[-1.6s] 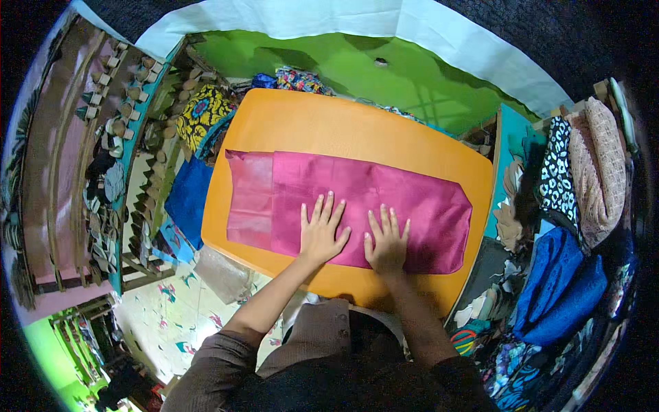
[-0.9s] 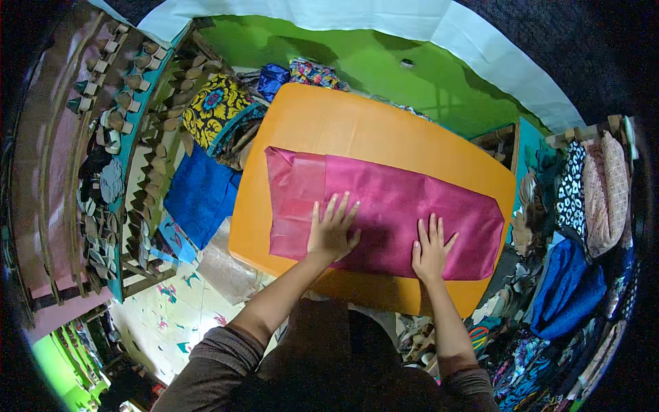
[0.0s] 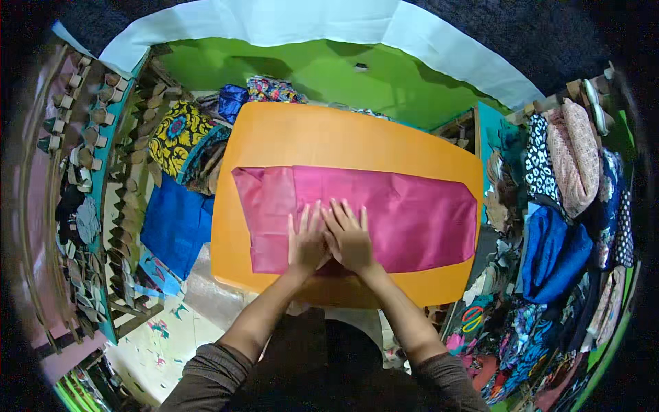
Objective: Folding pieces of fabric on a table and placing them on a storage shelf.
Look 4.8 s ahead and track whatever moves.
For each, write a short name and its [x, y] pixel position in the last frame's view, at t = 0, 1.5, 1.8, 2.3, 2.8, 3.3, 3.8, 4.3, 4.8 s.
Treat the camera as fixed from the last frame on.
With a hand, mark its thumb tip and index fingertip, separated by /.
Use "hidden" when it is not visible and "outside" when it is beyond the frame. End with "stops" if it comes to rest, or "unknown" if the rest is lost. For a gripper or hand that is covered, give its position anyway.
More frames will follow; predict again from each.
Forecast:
pink satin fabric: [353, 219] [371, 200] [365, 197] [362, 201] [380, 174] [417, 120] [459, 75] [423, 206] [357, 249]
left hand: [333, 242]/[326, 213] [348, 192]/[337, 176] [355, 169]/[337, 162] [361, 169]/[353, 176] [367, 143]/[368, 147] [393, 109]/[389, 101] [397, 97]/[405, 69] [343, 195]/[375, 186] [309, 265]/[333, 257]
right hand: [323, 232]/[323, 207] [424, 218]/[433, 214] [422, 211]/[414, 207] [411, 207]/[401, 201] [439, 177]/[429, 171] [465, 151]/[466, 133] [477, 139]/[494, 107] [445, 214]/[445, 192] [396, 283]/[382, 278]

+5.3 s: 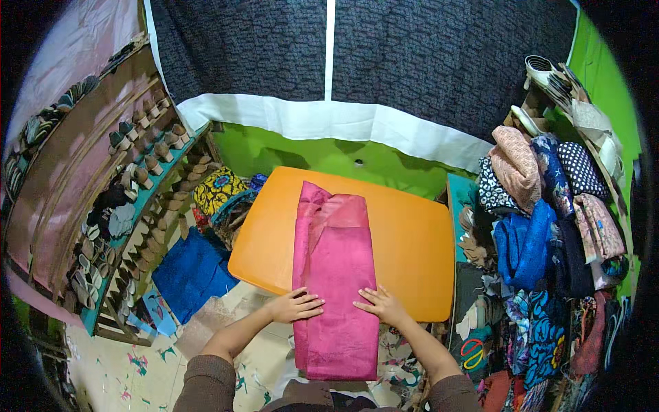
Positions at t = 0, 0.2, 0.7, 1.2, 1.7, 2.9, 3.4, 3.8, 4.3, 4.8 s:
pink satin fabric: [336, 283] [335, 282] [342, 267] [359, 251] [332, 244] stops
left hand: [303, 316]/[321, 309] [300, 316]/[321, 307] [302, 307]/[305, 287] [321, 279]/[312, 264] [304, 257]/[293, 254] [331, 237]/[328, 217] [329, 243]/[326, 224] [328, 245]/[326, 225] [328, 243]/[326, 223] [325, 240]/[324, 220]
right hand: [370, 307]/[354, 302] [369, 310]/[353, 299] [369, 302]/[364, 288] [387, 275]/[394, 262] [359, 251]/[366, 252] [341, 239]/[349, 223] [338, 244]/[347, 228] [338, 248]/[347, 230] [354, 250]/[369, 237] [358, 258]/[362, 260]

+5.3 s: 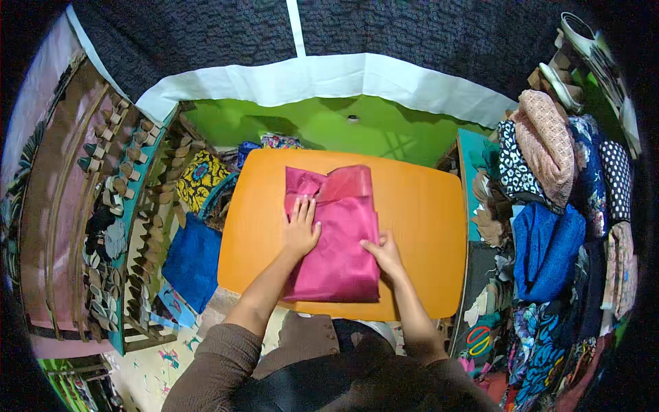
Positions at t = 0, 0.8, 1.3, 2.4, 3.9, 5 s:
pink satin fabric: [333, 235] [317, 217] [308, 225] [382, 297] outside hidden
left hand: [322, 224]/[316, 199] [274, 220]/[292, 226] [283, 238]/[285, 234] [345, 267]/[349, 268] outside unknown
right hand: [364, 240]/[375, 234] [293, 252]/[292, 237] [342, 231]/[365, 219] [402, 330]/[396, 320] outside unknown

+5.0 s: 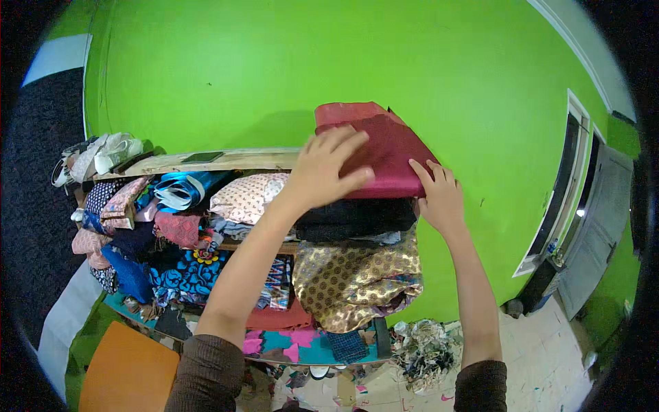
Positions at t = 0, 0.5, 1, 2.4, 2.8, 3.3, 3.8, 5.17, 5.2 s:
pink satin fabric: [373, 152] [360, 141] [363, 142] [363, 142] hidden hidden hidden hidden hidden
left hand: [359, 172]/[345, 135] [352, 181]/[365, 145] [346, 175]/[367, 152] outside unknown
right hand: [423, 194]/[411, 159] [396, 184]/[394, 146] [394, 175]/[388, 153] outside/[242, 405] outside unknown

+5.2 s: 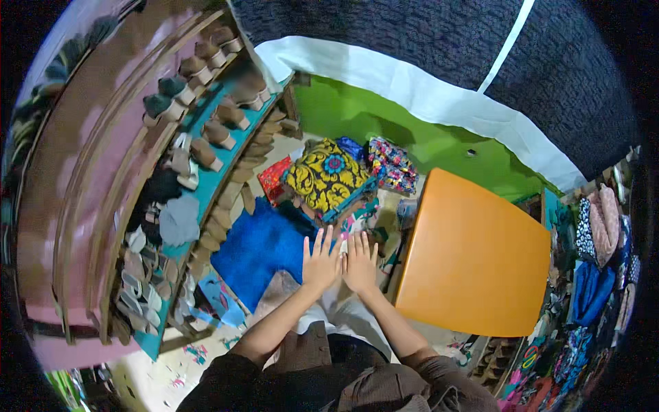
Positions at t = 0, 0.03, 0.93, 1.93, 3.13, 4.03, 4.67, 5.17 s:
multicolored floral fabric: [391, 165] [391, 165] [391, 165] [391, 165] [381, 113] [335, 177] [331, 187] [320, 203]
left hand: [342, 254]/[341, 234] [340, 248]/[340, 227] [367, 161]/[366, 147] [371, 146]/[371, 136] [349, 135]/[350, 119] [319, 216]/[324, 201] [315, 176]/[301, 160] [304, 168]/[298, 155]
right hand: [346, 255]/[353, 233] [344, 249]/[352, 228] [372, 168]/[389, 165] [374, 179]/[365, 169] [373, 132]/[374, 122] [361, 208]/[368, 205] [357, 185]/[376, 195] [325, 216]/[342, 221]

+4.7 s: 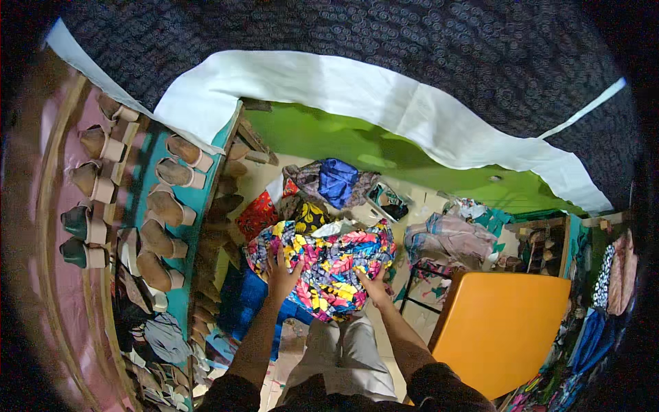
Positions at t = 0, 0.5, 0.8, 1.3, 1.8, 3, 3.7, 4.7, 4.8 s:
multicolored floral fabric: [324, 266] [314, 278] [300, 288] [322, 290] [322, 290] [322, 290] [322, 290] hidden hidden
royal blue satin fabric: [337, 181] [337, 181] [337, 181] [337, 181] [337, 181] [333, 188] [263, 197] [336, 296] [327, 299]
shiny brown snakeskin-pattern fabric: [307, 179] [307, 179] [307, 179] [307, 179] [307, 179] [361, 193] [323, 159] [283, 257] [283, 257]
left hand: [303, 264]/[280, 243] [287, 253]/[274, 232] [281, 269]/[269, 249] [325, 210]/[314, 202] [309, 176]/[306, 170] [307, 191]/[304, 175] [227, 223]/[237, 214] [324, 314]/[317, 312] [309, 314]/[304, 313]
right hand: [358, 270]/[382, 263] [323, 296]/[344, 290] [319, 306]/[331, 313] [368, 219]/[369, 216] [346, 196]/[356, 194] [333, 202]/[334, 193] [270, 243]/[264, 217] [390, 308]/[389, 294] [383, 309]/[382, 288]

